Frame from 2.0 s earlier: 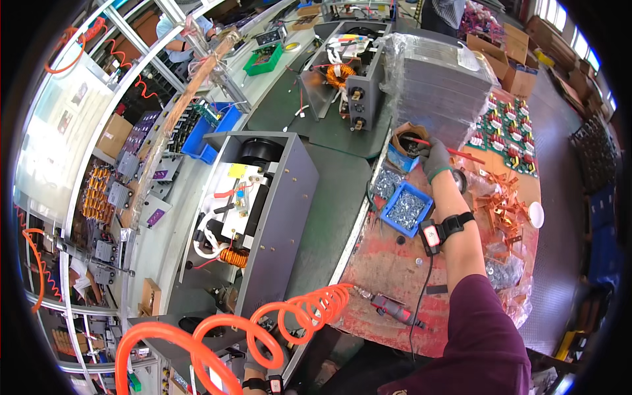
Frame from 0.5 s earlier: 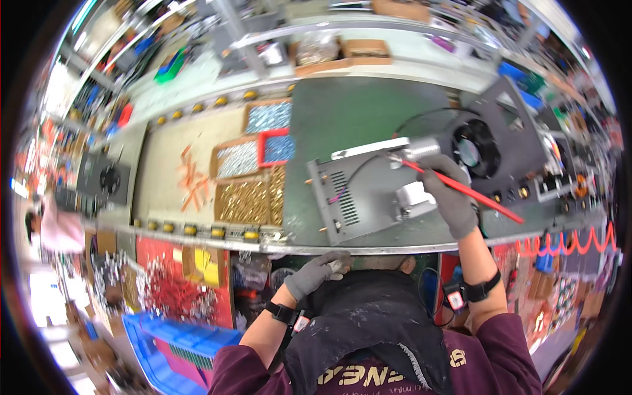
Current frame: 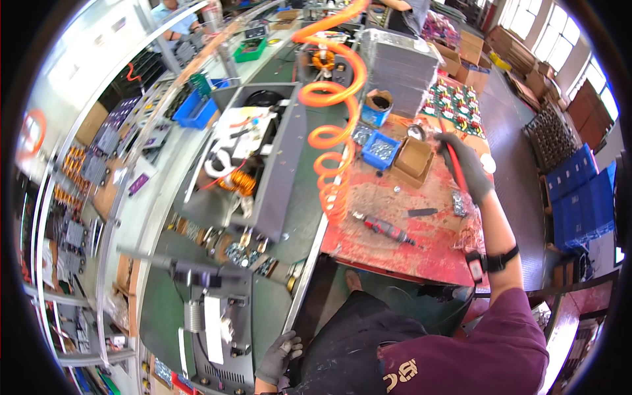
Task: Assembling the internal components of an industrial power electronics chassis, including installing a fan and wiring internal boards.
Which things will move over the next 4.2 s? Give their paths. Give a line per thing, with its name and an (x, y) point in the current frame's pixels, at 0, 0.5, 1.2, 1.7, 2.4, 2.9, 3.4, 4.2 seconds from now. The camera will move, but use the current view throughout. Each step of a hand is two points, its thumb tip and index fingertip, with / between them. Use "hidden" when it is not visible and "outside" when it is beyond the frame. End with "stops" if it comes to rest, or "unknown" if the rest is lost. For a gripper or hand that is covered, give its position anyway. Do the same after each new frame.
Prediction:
red-handled brush: (455, 166) (407, 84) (394, 88) (394, 88) hidden hidden hidden hidden
L-shaped copper bracket: hidden hidden hidden hidden (254, 342) outside outside (196, 371)
grey metal chassis with fan: (212, 311) (212, 311) (212, 311) (212, 311) (212, 311) (212, 311) (212, 311) (195, 334)
green conveyor pallet: (212, 331) (212, 331) (212, 331) (212, 331) (181, 319) (200, 299) (203, 306) (196, 303)
left hand: (288, 345)/(292, 335) (299, 330)/(300, 327) (312, 297)/(310, 294) (317, 295)/(311, 287) (266, 337)/(272, 335) outside outside (203, 377)/(201, 373)
right hand: (442, 152)/(435, 140) (404, 90)/(400, 83) (436, 201)/(436, 201) (467, 171)/(468, 172) (278, 273)/(265, 273) (262, 237)/(258, 224) (272, 248)/(268, 234) (215, 369)/(210, 363)

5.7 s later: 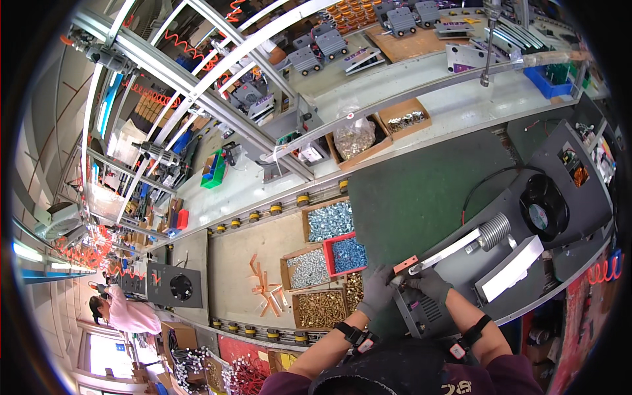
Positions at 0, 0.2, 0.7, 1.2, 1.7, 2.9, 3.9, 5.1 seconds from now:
L-shaped copper bracket: (404, 265) (403, 262) (403, 264) (401, 266) (402, 265) (414, 254) (407, 262) (400, 260)
right hand: (407, 277)/(406, 275) (406, 278)/(406, 275) (406, 280)/(405, 275) (407, 277)/(407, 275) (405, 279)/(406, 280) (405, 289)/(407, 285) (411, 284)/(413, 281) (445, 291)/(450, 277)

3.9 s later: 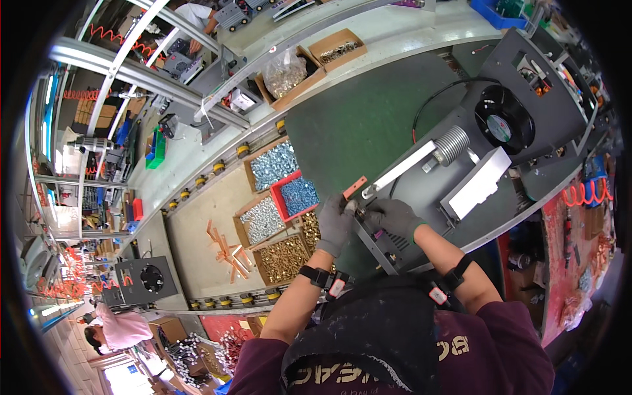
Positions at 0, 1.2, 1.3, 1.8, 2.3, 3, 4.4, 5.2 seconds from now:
L-shaped copper bracket: (354, 188) (341, 183) stops
grey metal chassis with fan: (462, 163) (464, 174) (464, 170) (397, 190) (318, 235) (318, 253) (366, 200) (480, 157)
green conveyor pallet: (385, 133) (385, 133) (385, 133) (368, 142) (310, 160) (279, 186) (314, 160) (387, 130)
left hand: (353, 204)/(346, 197) (351, 217)/(340, 202) (353, 231)/(344, 214) (296, 261)/(288, 248) (357, 302)/(345, 286) (319, 267)/(298, 261) (418, 235)/(377, 242) (385, 236)/(383, 237)
right hand: (370, 217)/(372, 214) (409, 220)/(412, 205) (406, 218)/(408, 202) (479, 245)/(474, 237) (433, 165)/(430, 162) (377, 193)/(370, 194) (476, 204)/(464, 208) (479, 232)/(470, 232)

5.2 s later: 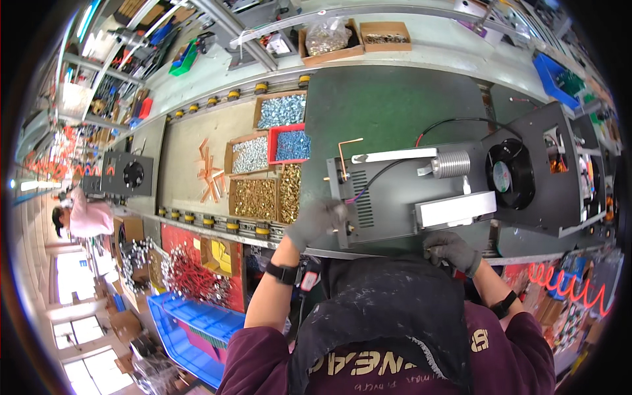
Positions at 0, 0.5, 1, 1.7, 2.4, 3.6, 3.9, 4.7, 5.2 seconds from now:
L-shaped copper bracket: (345, 144) (358, 157) (358, 161) (365, 160) (364, 155) (359, 161) (357, 163) (364, 160) (366, 162)
brass bolt: hidden (399, 222) (394, 179) (381, 161) (379, 156) hidden hidden (368, 158) (372, 158)
left hand: (346, 211)/(345, 212) (354, 164)/(351, 156) (354, 172)/(354, 165) (362, 171)/(360, 163) (363, 164)/(361, 151) (366, 166)/(363, 158) (360, 165)/(355, 165) (375, 169)/(367, 160) (377, 167)/(371, 154)
right hand: (433, 251)/(425, 247) (403, 225)/(398, 215) (394, 181)/(391, 175) (384, 161)/(383, 159) (385, 150)/(382, 152) (373, 161)/(373, 154) (367, 160)/(368, 154) (377, 154)/(376, 147) (366, 161)/(365, 155)

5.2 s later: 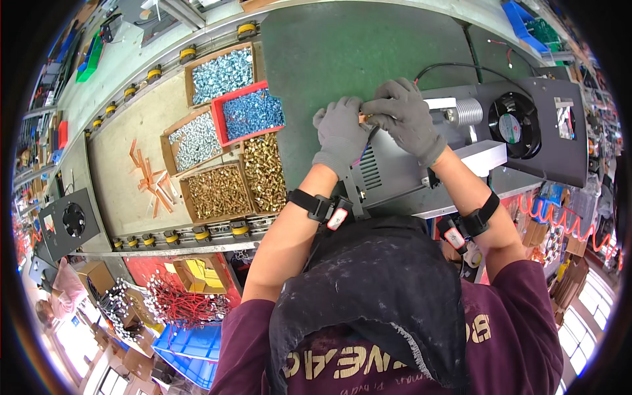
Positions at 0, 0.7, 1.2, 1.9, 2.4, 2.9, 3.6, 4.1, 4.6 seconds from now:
L-shaped copper bracket: (362, 118) (378, 109) (372, 108) (374, 106) (375, 104) (371, 106) (370, 103) (390, 106) (383, 106)
red pneumatic screwdriver: hidden hidden hidden hidden hidden hidden (535, 231) (597, 238) (507, 75)
brass bolt: (371, 113) (371, 111) (364, 111) (368, 108) (373, 106) (370, 108) (377, 106) (382, 104) (382, 104)
left hand: (373, 122)/(362, 107) (366, 116)/(356, 104) (366, 119)/(354, 108) (366, 120)/(351, 104) (364, 114)/(363, 106) (358, 117)/(357, 109) (333, 110)/(330, 97) (356, 110)/(349, 109) (373, 116)/(369, 114)
right hand: (372, 121)/(368, 112) (399, 98)/(399, 95) (376, 110)/(385, 105) (378, 104)/(386, 102) (376, 105)/(385, 105) (378, 104)/(384, 105) (511, 225)/(513, 227) (569, 227)/(563, 205) (504, 69)/(496, 36)

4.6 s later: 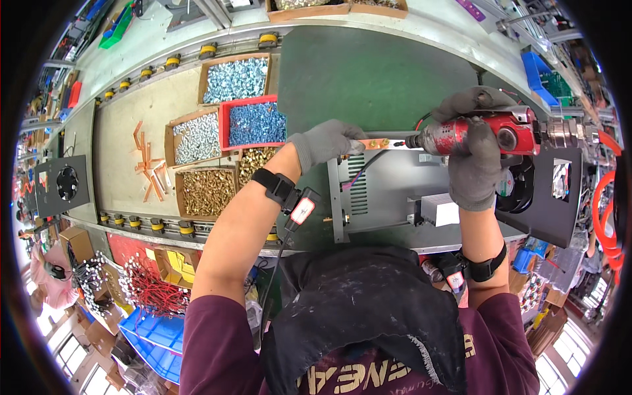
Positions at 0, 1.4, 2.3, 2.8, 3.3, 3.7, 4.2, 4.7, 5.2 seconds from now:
L-shaped copper bracket: (371, 144) (368, 142) (373, 130) (369, 132) (373, 132) (431, 154) stops
green conveyor pallet: (375, 104) (375, 104) (375, 104) (375, 104) (375, 104) (351, 111) (366, 117) (409, 130) (422, 133)
red pneumatic screwdriver: (479, 135) (423, 123) (390, 120) (416, 102) (401, 129) (417, 127) (451, 135) (490, 150) (492, 146)
left hand: (363, 150)/(360, 147) (364, 147)/(360, 142) (372, 136)/(363, 134) (361, 134)/(347, 130) (369, 141)/(364, 129) (293, 197)/(280, 193) (309, 195)/(300, 187) (324, 207)/(324, 199) (339, 202)/(343, 193)
right hand: (480, 128)/(483, 94) (383, 123)/(387, 99) (382, 88)/(380, 73) (435, 66)/(421, 59) (382, 110)/(385, 85) (395, 113)/(394, 96) (450, 127)/(451, 103) (483, 140)/(486, 122) (486, 135)/(489, 120)

